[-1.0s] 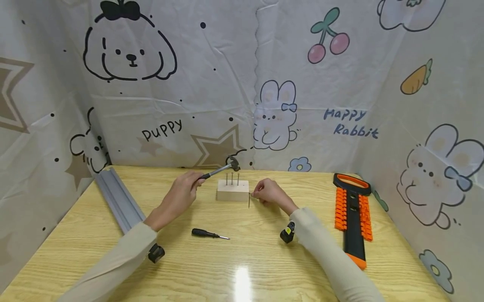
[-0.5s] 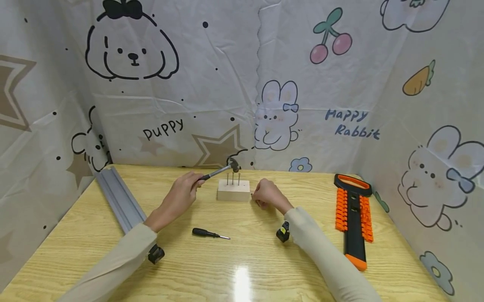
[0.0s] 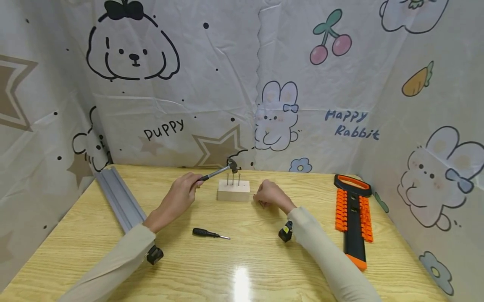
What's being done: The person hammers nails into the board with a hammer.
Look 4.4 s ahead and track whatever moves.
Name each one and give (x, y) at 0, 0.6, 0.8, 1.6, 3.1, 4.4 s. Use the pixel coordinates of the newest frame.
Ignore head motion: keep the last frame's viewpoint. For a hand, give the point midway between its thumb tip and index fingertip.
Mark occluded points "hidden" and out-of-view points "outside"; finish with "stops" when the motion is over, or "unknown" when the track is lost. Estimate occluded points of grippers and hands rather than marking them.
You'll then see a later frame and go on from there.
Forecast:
small claw hammer with black grip: (218, 172) (217, 173) (218, 174) (218, 174) (228, 162) (229, 173)
thin metal nail: (254, 189) (257, 182) (250, 179) (245, 181) stops
left hand: (204, 181) (203, 181) (204, 182) (205, 182) (217, 170) (217, 181)
right hand: (258, 199) (254, 174) (249, 171) (244, 175) stops

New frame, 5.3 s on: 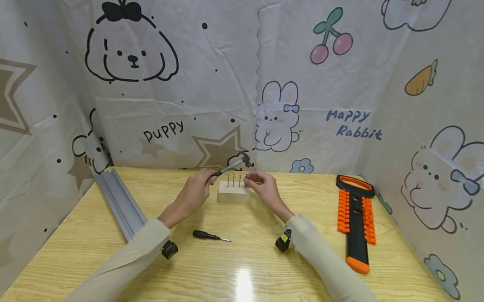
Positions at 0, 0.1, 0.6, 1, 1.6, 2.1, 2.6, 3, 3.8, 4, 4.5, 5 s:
small claw hammer with black grip: (228, 168) (229, 175) (228, 169) (228, 175) (228, 174) (228, 168) (227, 175) (213, 166) (199, 180) (200, 187) (201, 194) (199, 196)
left hand: (217, 177) (217, 182) (216, 177) (216, 182) (216, 183) (217, 177) (216, 185) (215, 178) (203, 188) (203, 195) (202, 201) (200, 203)

